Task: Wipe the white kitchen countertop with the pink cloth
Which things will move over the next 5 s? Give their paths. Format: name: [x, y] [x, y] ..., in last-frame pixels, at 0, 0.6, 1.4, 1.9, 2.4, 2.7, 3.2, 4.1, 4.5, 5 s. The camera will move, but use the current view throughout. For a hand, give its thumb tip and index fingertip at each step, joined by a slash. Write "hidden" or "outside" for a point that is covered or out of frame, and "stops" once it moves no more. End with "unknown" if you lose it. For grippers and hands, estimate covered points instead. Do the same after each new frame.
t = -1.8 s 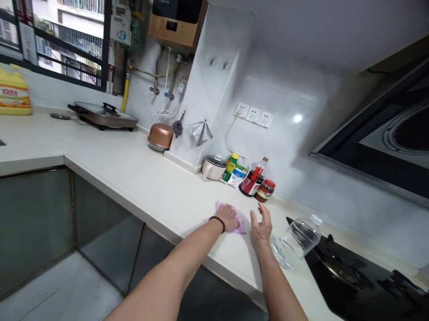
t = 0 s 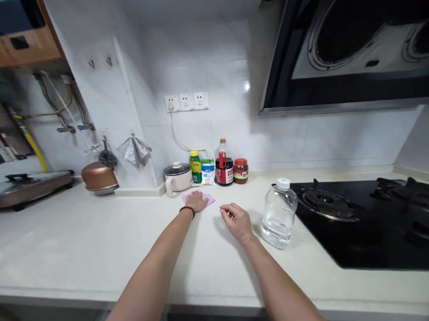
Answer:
pink cloth: [198, 200] [177, 205] [143, 213] [176, 211] [189, 236] [164, 212] [128, 210] [139, 234] [196, 246] [118, 254]
right hand: [223, 211]/[219, 211] [229, 211]/[225, 209] [224, 213]/[222, 212] [222, 213]/[221, 214] [225, 214]/[224, 214] [224, 215]/[225, 216] [226, 217]/[226, 216] [221, 216]/[221, 215] [224, 216]/[225, 215] [227, 216]/[228, 214]

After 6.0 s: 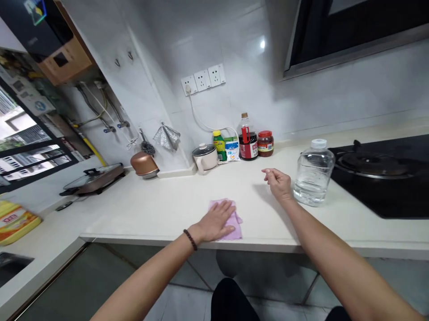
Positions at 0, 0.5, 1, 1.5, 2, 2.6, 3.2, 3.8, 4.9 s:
pink cloth: [226, 218] [259, 189] [253, 170] [251, 184] [250, 219] [231, 179] [233, 204] [216, 197] [224, 216]
left hand: [234, 229]/[236, 208] [271, 196]/[270, 182] [264, 170]/[257, 164] [268, 191]/[266, 178] [259, 229]/[261, 207] [241, 179]/[235, 172] [243, 208]/[239, 193] [224, 199]/[221, 188] [232, 224]/[233, 204]
right hand: [267, 171]/[262, 172] [265, 171]/[261, 174] [254, 179]/[250, 182] [263, 174]/[258, 177] [264, 174]/[259, 177] [258, 177]/[255, 180] stops

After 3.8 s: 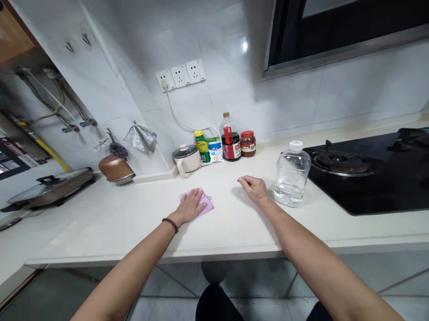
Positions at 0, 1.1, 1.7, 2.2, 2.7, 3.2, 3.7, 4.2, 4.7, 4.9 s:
pink cloth: [197, 202] [204, 224] [182, 227] [251, 211] [244, 176] [226, 177] [174, 192] [173, 196] [214, 197] [232, 200]
left hand: [206, 204]/[203, 192] [212, 232]/[214, 210] [190, 234]/[195, 211] [263, 224]/[262, 200] [255, 183]/[255, 173] [235, 177]/[229, 171] [185, 189]/[181, 186] [183, 192]/[177, 189] [225, 196]/[216, 187] [246, 200]/[235, 188]
right hand: [240, 181]/[238, 184] [241, 180]/[240, 185] [239, 179]/[237, 183] [248, 173]/[243, 177] [246, 175]/[241, 179] [244, 176]/[242, 181] stops

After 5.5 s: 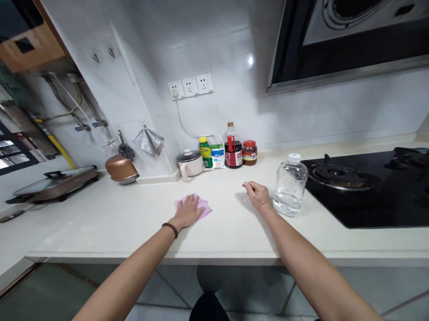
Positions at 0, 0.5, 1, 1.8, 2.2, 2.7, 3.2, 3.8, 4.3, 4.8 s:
pink cloth: [194, 208] [144, 219] [208, 220] [178, 227] [129, 232] [213, 217] [239, 215] [228, 213] [219, 188] [236, 181]
left hand: [204, 208]/[199, 198] [154, 216]/[150, 210] [220, 223]/[213, 207] [187, 228]/[184, 212] [141, 228]/[135, 220] [228, 217]/[218, 203] [205, 184]/[210, 186] [195, 178]/[201, 187] [203, 181]/[207, 189] [203, 182]/[206, 188]
right hand: [245, 184]/[243, 188] [244, 185]/[242, 189] [242, 185]/[240, 189] [246, 185]/[244, 188] [245, 185]/[243, 188] [245, 185]/[243, 188] [243, 187]/[242, 190] [221, 215]/[217, 206] [213, 186]/[214, 180] [229, 180]/[232, 175]

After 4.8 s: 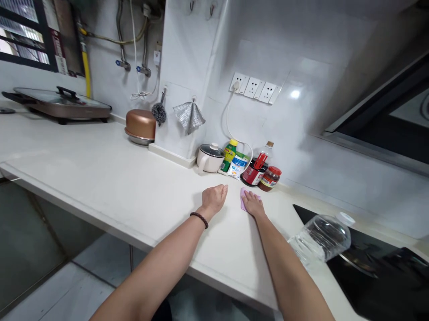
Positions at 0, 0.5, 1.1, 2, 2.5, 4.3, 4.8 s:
pink cloth: [249, 200] [251, 239] [276, 273] [310, 280] hidden hidden hidden
clear plastic water bottle: [322, 240] [322, 240] [322, 240] [261, 201] [263, 213] [226, 184] [226, 184]
left hand: [226, 187]/[224, 194] [221, 187]/[218, 194] [268, 217]/[259, 200] [264, 214]/[260, 190] [263, 225]/[267, 205] [267, 214]/[264, 216] [263, 225]/[256, 227]
right hand: [243, 196]/[245, 191] [244, 237]/[243, 222] [267, 272]/[260, 247] [300, 275]/[292, 254] unknown

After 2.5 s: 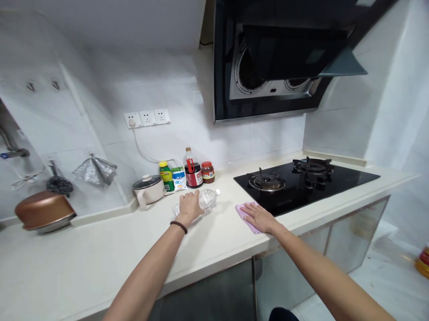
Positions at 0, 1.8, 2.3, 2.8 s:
clear plastic water bottle: [198, 203] [162, 203] stops
left hand: [203, 211]/[199, 196] [195, 203]/[195, 206] [201, 212]/[199, 217] [195, 210]/[193, 215]

